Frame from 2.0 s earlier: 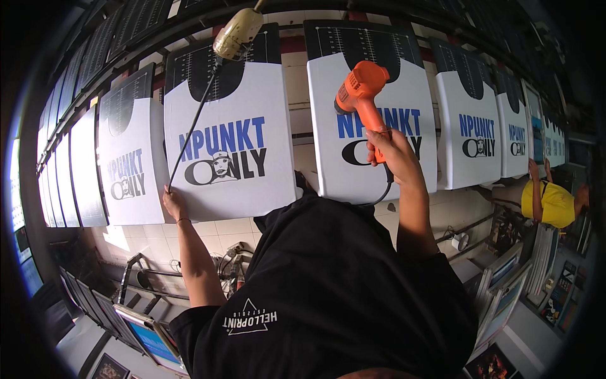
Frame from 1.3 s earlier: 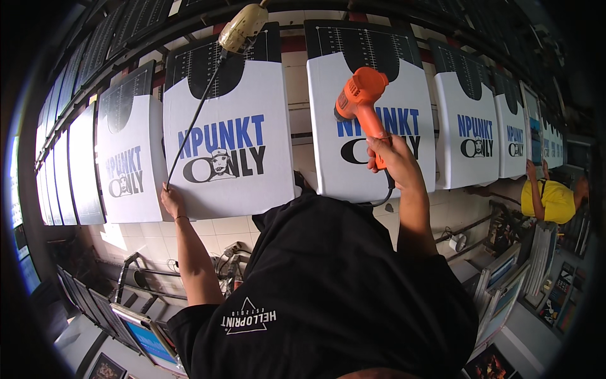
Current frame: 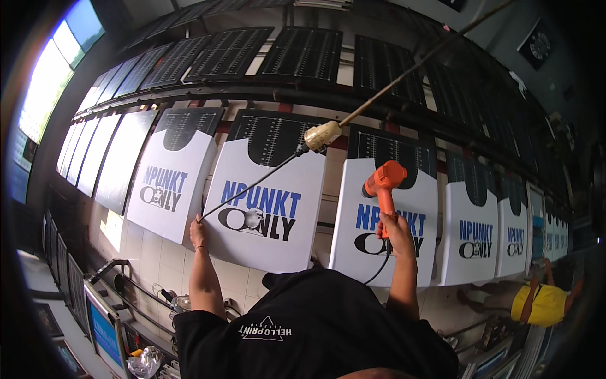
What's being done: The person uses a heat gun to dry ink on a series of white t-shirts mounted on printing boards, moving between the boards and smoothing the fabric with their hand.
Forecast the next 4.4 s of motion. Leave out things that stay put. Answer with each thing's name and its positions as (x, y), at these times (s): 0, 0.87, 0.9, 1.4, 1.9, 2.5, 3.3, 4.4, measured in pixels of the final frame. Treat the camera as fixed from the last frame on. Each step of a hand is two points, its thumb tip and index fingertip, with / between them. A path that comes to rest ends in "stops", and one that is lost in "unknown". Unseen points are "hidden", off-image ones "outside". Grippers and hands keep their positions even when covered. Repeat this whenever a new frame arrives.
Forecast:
orange heat gun: (384, 185) (299, 214) (297, 211) (303, 193) (293, 185) (293, 182) (294, 192) (292, 208)
black power cord with cream socket: (251, 187) (151, 209) (148, 203) (140, 195) (159, 181) (161, 183) (163, 176) (143, 164)
left hand: (199, 214)/(202, 219) (125, 243)/(126, 242) (123, 242)/(123, 242) (126, 225)/(130, 230) (131, 206)/(132, 206) (136, 207)/(136, 210) (135, 206)/(136, 210) (188, 289)/(190, 279)
right hand: (383, 213)/(381, 218) (306, 247)/(307, 247) (301, 244)/(302, 245) (298, 219)/(300, 227) (284, 212)/(287, 222) (285, 209)/(287, 218) (283, 220)/(288, 227) (285, 239)/(287, 245)

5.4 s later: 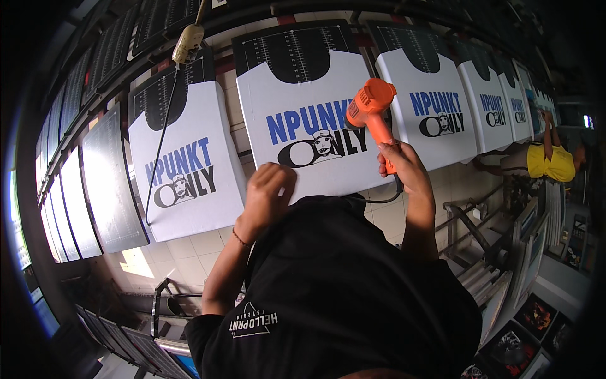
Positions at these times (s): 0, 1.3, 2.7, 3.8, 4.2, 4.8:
orange heat gun: (371, 108) (358, 81) (357, 112) (346, 85) (331, 83) (339, 109)
left hand: (291, 179)/(290, 179) (172, 222)/(173, 240) stops
right hand: (383, 143)/(381, 151) (368, 112)/(366, 119) (376, 148)/(375, 153) (361, 115)/(361, 122) (346, 115)/(347, 122) (359, 145)/(359, 149)

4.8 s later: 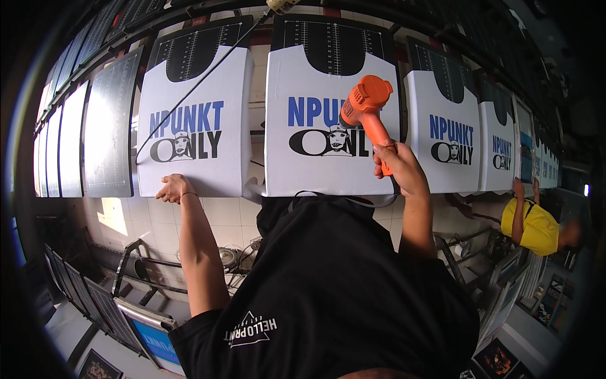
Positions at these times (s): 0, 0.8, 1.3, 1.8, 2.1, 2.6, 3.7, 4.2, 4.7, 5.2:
orange heat gun: (365, 106) (371, 93) (372, 112) (358, 104) (359, 95) (357, 79) (343, 88) (345, 104) (324, 110) (321, 98)
black power cord with cream socket: (197, 85) (197, 85) (197, 85) (197, 85) (197, 85) (197, 85) (189, 84) (190, 84) (177, 82) (184, 86)
right hand: (377, 146)/(374, 151) (377, 128)/(374, 136) (379, 153)/(375, 158) (367, 145)/(366, 151) (370, 132)/(368, 140) (362, 114)/(359, 122) (341, 124)/(338, 132) (342, 142)/(341, 148) (328, 151)/(327, 158) (321, 139)/(321, 146)

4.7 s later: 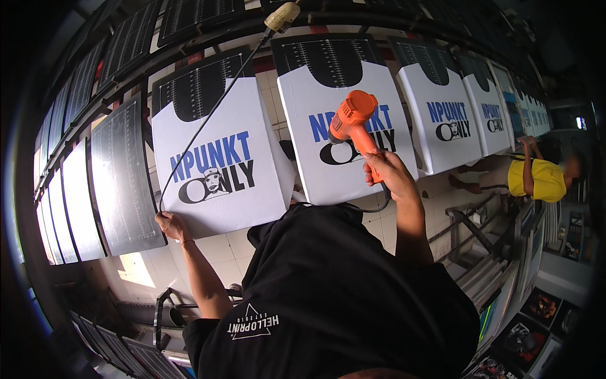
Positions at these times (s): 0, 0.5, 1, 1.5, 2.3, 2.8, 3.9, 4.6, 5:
orange heat gun: (353, 120) (348, 111) (340, 92) (346, 93) (348, 111) (350, 121) (335, 106) (334, 95) (322, 94)
right hand: (367, 155)/(365, 161) (358, 146)/(357, 152) (349, 123)/(347, 130) (356, 123)/(354, 132) (359, 145)/(357, 151) (364, 156)/(362, 163) (342, 139)/(342, 145) (339, 125)/(339, 133) (331, 125)/(331, 132)

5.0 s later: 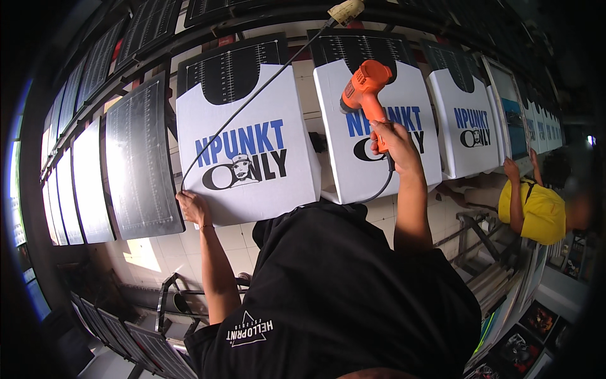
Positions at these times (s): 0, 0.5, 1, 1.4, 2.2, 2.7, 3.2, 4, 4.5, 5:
orange heat gun: (366, 90) (368, 95) (372, 105) (372, 113) (369, 108) (375, 101) (346, 117) (263, 103) (263, 106) (272, 107)
black power cord with cream socket: (244, 102) (245, 105) (246, 105) (246, 103) (245, 104) (224, 136) (100, 178) (123, 147) (145, 133) (162, 130)
left hand: (183, 191)/(183, 194) (184, 191)/(183, 194) (184, 191)/(183, 193) (184, 191)/(183, 192) (182, 194)/(182, 194) (164, 239)/(166, 238) (125, 250)/(123, 248) (115, 231)/(113, 227) (118, 216)/(117, 214) (120, 212)/(116, 209)
right hand: (374, 121)/(372, 129) (372, 129)/(371, 134) (383, 138)/(381, 144) (379, 150)/(376, 154) (379, 144)/(377, 149) (382, 132)/(380, 139) (353, 153)/(350, 159) (265, 138)/(273, 146) (264, 140)/(271, 148) (271, 142)/(276, 147)

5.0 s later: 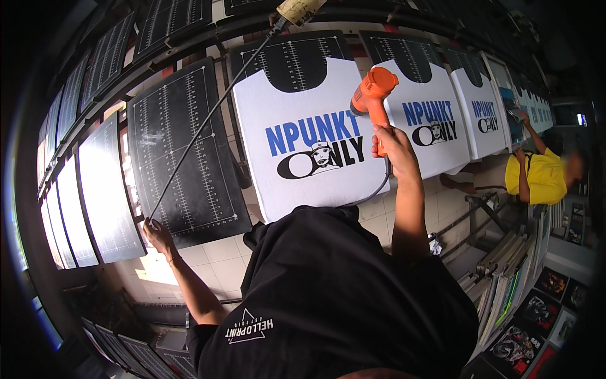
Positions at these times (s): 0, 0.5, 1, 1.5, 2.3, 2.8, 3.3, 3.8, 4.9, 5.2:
orange heat gun: (373, 96) (373, 104) (377, 112) (383, 118) (364, 93) (362, 92) (361, 107) (372, 120) (351, 96) (350, 95)
left hand: (152, 220)/(146, 217) (229, 181)/(219, 171) (259, 157)/(243, 149) (257, 155)/(243, 151) (256, 157)/(243, 154) (256, 156)/(243, 154) (256, 155)/(243, 153) (257, 165)/(243, 159) (296, 191)/(290, 168) (300, 191)/(294, 167)
right hand: (377, 126)/(374, 132) (382, 134)/(380, 141) (387, 144)/(385, 150) (393, 154)/(389, 159) (377, 125)/(374, 132) (374, 122)/(372, 130) (376, 142)/(372, 145) (386, 155)/(382, 159) (359, 126)/(357, 133) (356, 127)/(355, 135)

